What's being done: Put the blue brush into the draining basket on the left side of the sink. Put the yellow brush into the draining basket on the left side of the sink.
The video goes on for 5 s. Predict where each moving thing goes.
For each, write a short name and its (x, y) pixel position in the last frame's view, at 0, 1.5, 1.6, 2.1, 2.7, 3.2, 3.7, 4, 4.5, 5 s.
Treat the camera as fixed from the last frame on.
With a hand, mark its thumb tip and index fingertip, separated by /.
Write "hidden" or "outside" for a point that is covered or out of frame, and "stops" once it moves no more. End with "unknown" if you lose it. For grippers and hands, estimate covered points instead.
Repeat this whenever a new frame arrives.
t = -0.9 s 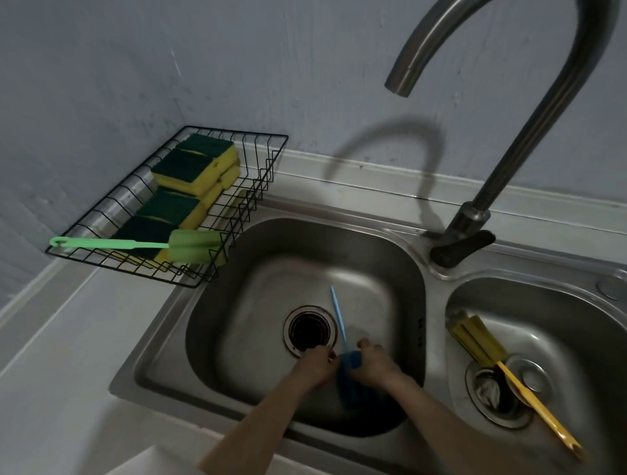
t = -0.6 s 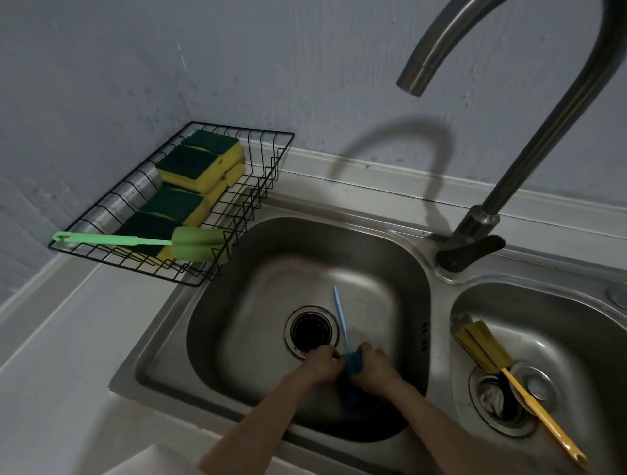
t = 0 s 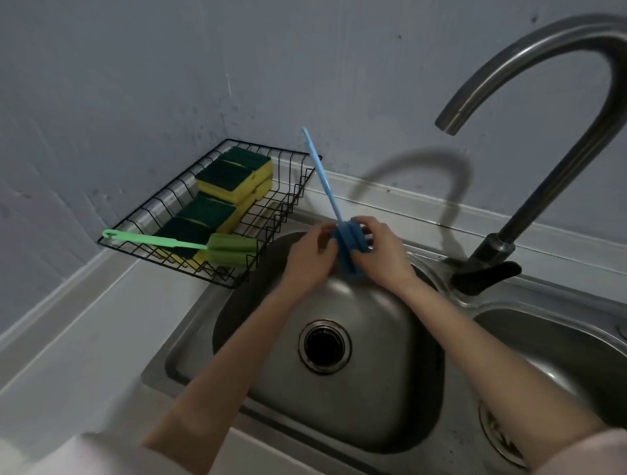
blue sponge brush: (336, 211) (201, 232) (202, 232) (204, 226) stops
yellow sponge brush: (534, 396) (534, 396) (534, 396) (534, 396) (534, 396) (534, 396) (534, 396) outside (619, 432) outside
left hand: (335, 238)/(334, 225) (229, 225)/(230, 221) (229, 225)/(231, 221) (238, 220)/(233, 205) (350, 318)/(344, 288) (528, 407)/(511, 375) (547, 421)/(533, 389) (528, 416)/(524, 381) (526, 413)/(523, 379) (530, 407)/(520, 375)
right hand: (351, 252)/(352, 219) (242, 230)/(229, 208) (240, 229)/(229, 208) (261, 226)/(253, 197) (372, 309)/(367, 268) (532, 386)/(517, 345) (561, 409)/(542, 385) (545, 421)/(534, 409) (537, 410)/(528, 403) (550, 409)/(534, 393)

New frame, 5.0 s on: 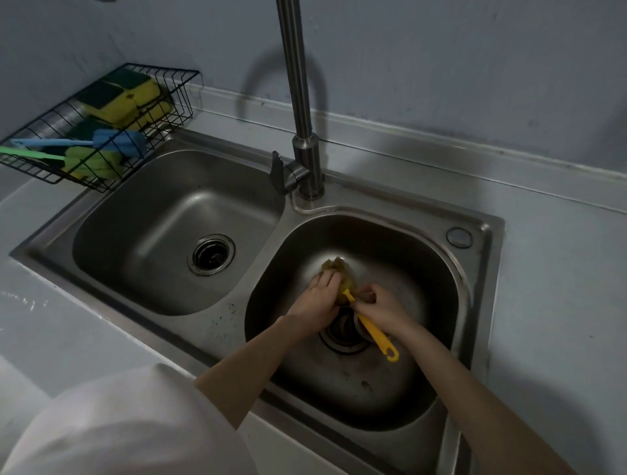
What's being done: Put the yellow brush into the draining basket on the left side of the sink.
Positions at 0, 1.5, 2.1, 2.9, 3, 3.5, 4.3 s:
yellow sponge brush: (358, 309) (163, 176) (35, 108) (15, 52) (21, 55) (67, 102) (60, 109)
left hand: (339, 302)/(345, 276) (177, 225)/(170, 193) (73, 148)/(76, 129) (60, 77)/(64, 69) (63, 78)/(68, 69) (94, 118)/(98, 127) (96, 118)/(97, 108)
right hand: (350, 301)/(350, 291) (157, 195)/(159, 183) (62, 141)/(75, 120) (88, 87)/(88, 66) (96, 86)/(95, 66) (130, 114)/(129, 104) (127, 105)/(135, 88)

